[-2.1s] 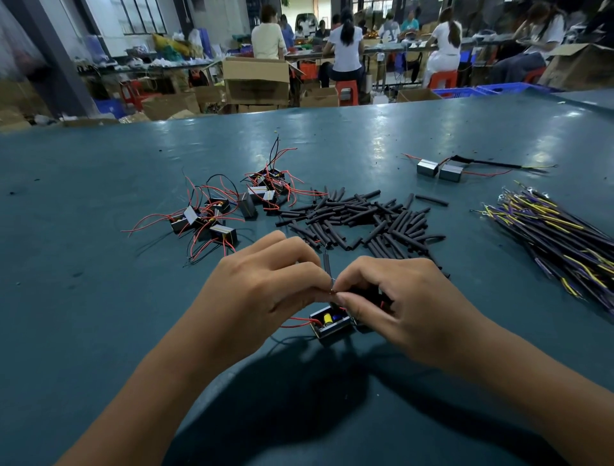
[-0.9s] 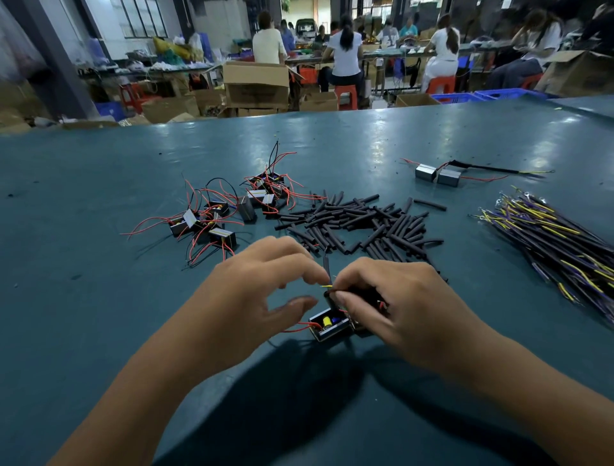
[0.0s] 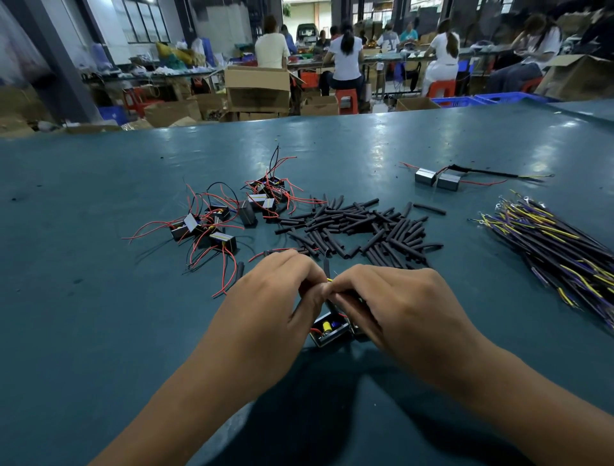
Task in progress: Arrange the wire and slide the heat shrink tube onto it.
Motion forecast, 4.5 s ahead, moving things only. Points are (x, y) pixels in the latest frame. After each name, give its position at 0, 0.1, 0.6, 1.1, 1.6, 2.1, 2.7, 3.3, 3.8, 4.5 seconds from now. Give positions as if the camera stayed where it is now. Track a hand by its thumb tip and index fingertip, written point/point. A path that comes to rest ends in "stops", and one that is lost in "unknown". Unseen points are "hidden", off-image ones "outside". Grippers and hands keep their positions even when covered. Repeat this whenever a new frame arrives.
joined pair of black electronic modules: (331, 329) (330, 331) (330, 335) (331, 335) (333, 332) (346, 329) (347, 330) (349, 329) (355, 336) (359, 342)
black cable with yellow and purple wires: (360, 300) (358, 298) (361, 300) (365, 307) (373, 291) (361, 289) (406, 325) (410, 324) (417, 321) (427, 324)
black heat shrink tube: (331, 306) (329, 308) (329, 306) (329, 304) (329, 303) (332, 303) (335, 304) (339, 309) (341, 309) (345, 315)
left hand: (327, 283)/(323, 293) (324, 276)/(318, 293) (328, 292)/(321, 296) (325, 293)/(319, 303) (303, 262)/(304, 273) (335, 271)/(337, 280) (335, 289)/(343, 284) (341, 289)/(359, 278) (342, 289)/(341, 275) (348, 286)/(356, 282)
right hand: (333, 287)/(338, 289) (333, 291)/(330, 284) (320, 302)/(324, 302) (317, 306)/(326, 306) (342, 287)/(336, 292) (346, 277)/(342, 274) (352, 279)/(334, 280) (357, 285)/(344, 292) (360, 276)/(353, 281) (360, 281)/(360, 287)

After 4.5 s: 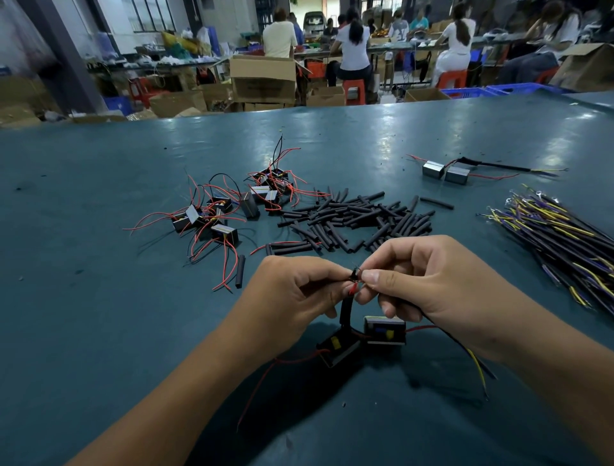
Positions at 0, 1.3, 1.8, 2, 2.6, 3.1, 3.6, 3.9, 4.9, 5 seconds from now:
joined pair of black electronic modules: (361, 338) (362, 339) (360, 340) (361, 341) (362, 340) (362, 342) (362, 343) (358, 346) (350, 347) (351, 347)
black cable with yellow and purple wires: (432, 322) (479, 359) (478, 367) (479, 369) (404, 280) (395, 284) (392, 287) (389, 289) stops
black heat shrink tube: (346, 310) (348, 307) (348, 308) (349, 308) (354, 300) (346, 306) (344, 309) (341, 311) stops
left hand: (351, 281)/(359, 277) (348, 280)/(352, 274) (351, 281)/(354, 278) (345, 280)/(358, 273) (335, 286)/(362, 282) (353, 268)/(344, 272) (352, 265)/(331, 292) (342, 275)/(330, 293) (348, 277)/(332, 290) (343, 280)/(335, 292)
right hand: (363, 276)/(363, 282) (363, 274)/(361, 280) (361, 269)/(360, 276) (360, 271)/(360, 277) (362, 269)/(366, 277) (352, 282)/(355, 291) (346, 284)/(349, 293) (343, 288)/(351, 298) stops

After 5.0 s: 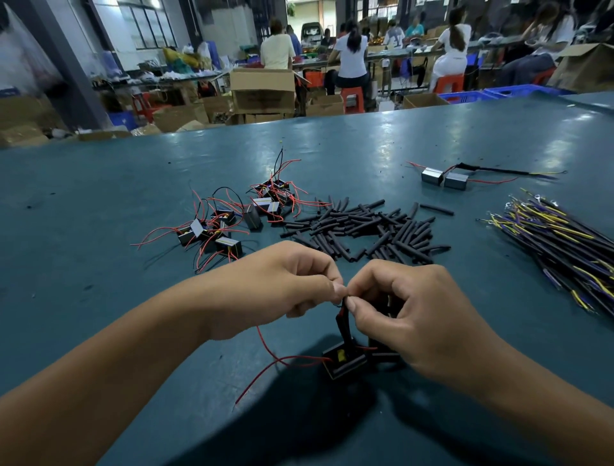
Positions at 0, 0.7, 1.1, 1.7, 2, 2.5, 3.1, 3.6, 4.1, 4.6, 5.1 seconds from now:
joined pair of black electronic modules: (355, 357) (357, 358) (356, 356) (358, 358) (360, 358) (361, 359) (361, 357) (361, 356) (363, 357) (366, 353) (352, 342)
black cable with yellow and purple wires: (389, 304) (392, 301) (391, 301) (391, 303) (392, 300) (394, 302) (394, 303) (395, 300) (396, 301) (401, 293) (413, 281)
left hand: (346, 292)/(337, 304) (331, 300)/(341, 289) (339, 284)/(339, 285) (343, 296)/(335, 305) (337, 301)/(338, 287) (335, 286)/(341, 283) (349, 293)/(343, 302) (347, 295)/(340, 302) (350, 287)/(344, 302) (337, 281)/(347, 298) (353, 299)/(360, 297)
right hand: (347, 301)/(350, 310) (348, 299)/(354, 310) (347, 301)/(352, 308) (347, 300)/(353, 310) (347, 298)/(356, 309) (350, 300)/(356, 310) (349, 299)/(355, 308) (353, 298)/(355, 304) (351, 297)/(355, 307) (358, 294)/(363, 303) (367, 287)/(374, 296)

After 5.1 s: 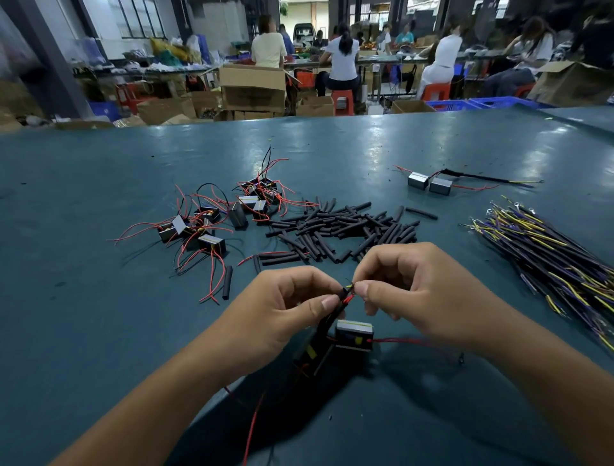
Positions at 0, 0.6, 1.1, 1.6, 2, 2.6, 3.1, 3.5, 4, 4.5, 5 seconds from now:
joined pair of black electronic modules: (335, 344) (330, 334) (335, 335) (341, 334) (348, 331) (348, 326) (327, 337) (327, 331) (328, 327) (334, 331) (326, 333)
black cable with yellow and purple wires: (398, 283) (395, 313) (423, 333) (429, 332) (411, 321) (430, 322) (426, 318) (404, 309) (406, 305) (399, 296) (393, 301)
black heat shrink tube: (331, 315) (337, 314) (342, 316) (350, 318) (353, 317) (352, 308) (344, 304) (338, 318) stops
left hand: (338, 301)/(344, 298) (336, 306)/(340, 305) (341, 310)/(344, 309) (346, 310)/(349, 306) (349, 309)/(353, 303) (347, 300)/(350, 293) (335, 300)/(349, 288) (337, 298)/(347, 294) (348, 327)/(331, 303) (340, 318)/(331, 312) (339, 322)/(329, 313)
right hand: (352, 288)/(358, 297) (351, 294)/(355, 314) (354, 310)/(365, 324) (363, 310)/(369, 323) (366, 308)/(372, 324) (367, 298)/(367, 303) (365, 280)/(370, 284) (368, 295)/(369, 287) (371, 291)/(362, 296) (353, 306)/(349, 310) (349, 316)/(355, 320)

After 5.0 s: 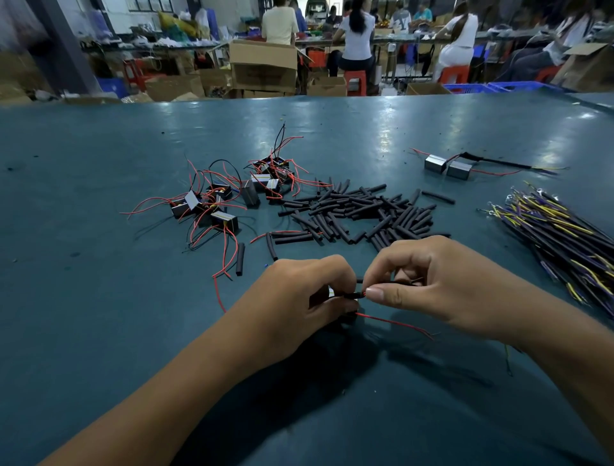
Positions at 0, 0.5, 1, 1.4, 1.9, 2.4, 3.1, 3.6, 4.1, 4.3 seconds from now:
black heat shrink tube: (348, 295) (348, 297) (349, 297) (353, 289) (352, 290) (356, 286) (353, 287) (354, 280) (357, 282) (348, 281)
left hand: (353, 301)/(344, 291) (352, 302)/(346, 294) (361, 305)/(348, 299) (359, 294)/(349, 291) (360, 296)/(345, 291) (362, 286)/(349, 285) (357, 288)/(354, 283) (351, 281)/(348, 275) (348, 282)/(347, 276) (353, 281)/(350, 264)
right hand: (364, 295)/(371, 299) (364, 297)/(372, 299) (366, 295)/(370, 298) (366, 283)/(363, 281) (369, 283)/(369, 283) (368, 278)/(367, 280) (371, 279)/(368, 274) (376, 282)/(386, 286) (370, 285)/(382, 289) (370, 284)/(380, 287)

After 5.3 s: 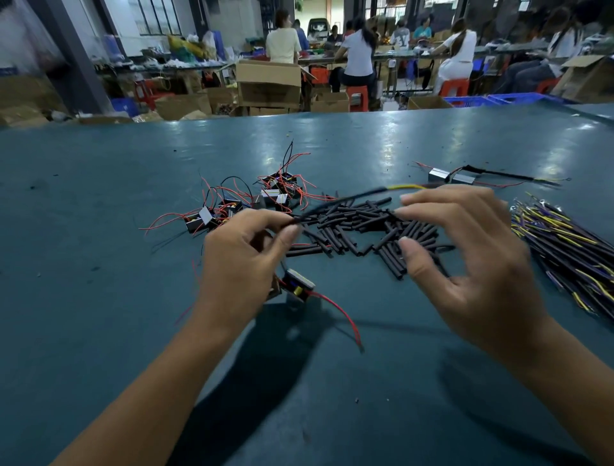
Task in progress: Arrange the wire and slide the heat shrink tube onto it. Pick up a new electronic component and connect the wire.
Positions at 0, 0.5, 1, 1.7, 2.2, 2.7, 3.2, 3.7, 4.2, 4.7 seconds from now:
joined pair of black electronic modules: (290, 286) (307, 321) (330, 343) (442, 162) (441, 168) (441, 174) stops
black cable with yellow and purple wires: (360, 195) (346, 151) (402, 214) (525, 65) (492, 113) (465, 154) stops
black heat shrink tube: (292, 223) (301, 267) (332, 288) (457, 128) hidden hidden hidden hidden hidden hidden
black and silver module with red wires: (282, 201) (282, 201) (282, 201) (282, 201) (282, 201) (280, 199) (268, 116) (317, 129) (409, 275) (417, 302)
black and silver module with red wires: hidden hidden hidden (286, 172) (286, 172) (286, 172) (286, 172) (318, 255) (324, 271) (317, 285)
left hand: (297, 227)/(298, 223) (314, 242)/(313, 237) (341, 273)/(341, 265) (307, 248)/(319, 247) (316, 255)/(329, 254) (291, 233)/(296, 254) (277, 232)/(279, 253) (321, 252)/(321, 241) (327, 275)/(315, 227) (318, 281)/(322, 266)
right hand: (410, 234)/(405, 214) (365, 245)/(356, 250) (337, 260)/(340, 268) (464, 106)/(471, 108) (416, 154)/(413, 150) (269, 191)/(285, 181) (253, 99)/(275, 133) (326, 97)/(299, 157) (414, 287)/(394, 265) (403, 313)/(395, 285)

